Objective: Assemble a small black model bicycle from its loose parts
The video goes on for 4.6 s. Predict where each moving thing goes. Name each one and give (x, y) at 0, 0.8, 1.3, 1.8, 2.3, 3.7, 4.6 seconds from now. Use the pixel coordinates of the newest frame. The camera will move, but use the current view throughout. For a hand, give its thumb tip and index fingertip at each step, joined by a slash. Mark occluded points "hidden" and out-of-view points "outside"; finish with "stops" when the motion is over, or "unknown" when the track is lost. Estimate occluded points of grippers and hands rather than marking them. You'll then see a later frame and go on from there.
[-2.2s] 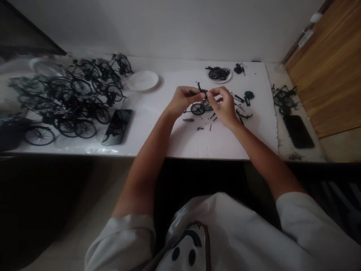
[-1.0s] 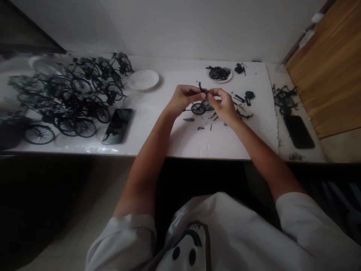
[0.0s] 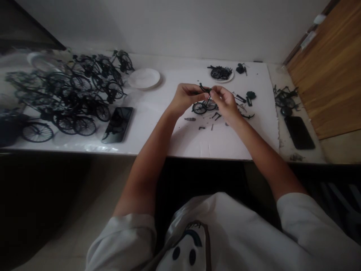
small black-handled screwdriver: (241, 98) (241, 98) (241, 98) (241, 98) (241, 98) (235, 97) (221, 88)
right hand: (210, 90)/(208, 91) (209, 90)/(209, 92) (209, 91)/(210, 94) (209, 93)/(212, 97) (208, 94)/(210, 97) (225, 97)/(227, 97) (226, 82)/(221, 76)

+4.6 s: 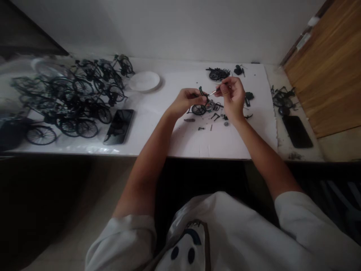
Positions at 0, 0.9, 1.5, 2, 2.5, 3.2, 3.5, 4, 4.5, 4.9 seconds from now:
right hand: (223, 83)/(218, 78) (220, 85)/(218, 80) (221, 85)/(218, 79) (218, 84)/(219, 82) (221, 82)/(219, 79) (219, 84)/(221, 84) (221, 81)/(219, 80) (220, 81)/(222, 86) (223, 79)/(220, 80) (220, 82)/(221, 84)

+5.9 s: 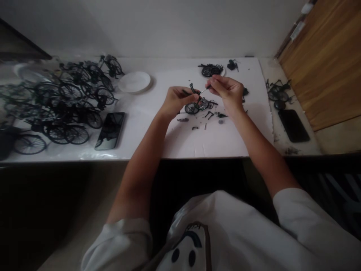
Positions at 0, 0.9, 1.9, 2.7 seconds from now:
right hand: (207, 77)/(211, 77) (211, 78)/(214, 82) (210, 77)/(210, 84) (200, 87)/(206, 93)

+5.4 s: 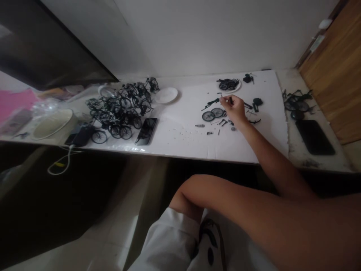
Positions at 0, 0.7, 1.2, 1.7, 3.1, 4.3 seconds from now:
black model bicycle frame with handlebar: (213, 102) (213, 97) (223, 70) (216, 94) (209, 91) (210, 93)
small black-handled screwdriver: (229, 101) (233, 98) (251, 73) (236, 91) (247, 104) hidden
right hand: (219, 97)/(224, 102) (223, 93)/(225, 96) (238, 67)/(239, 74) (222, 91)/(226, 93) (226, 116)/(225, 114) (227, 113)/(226, 113)

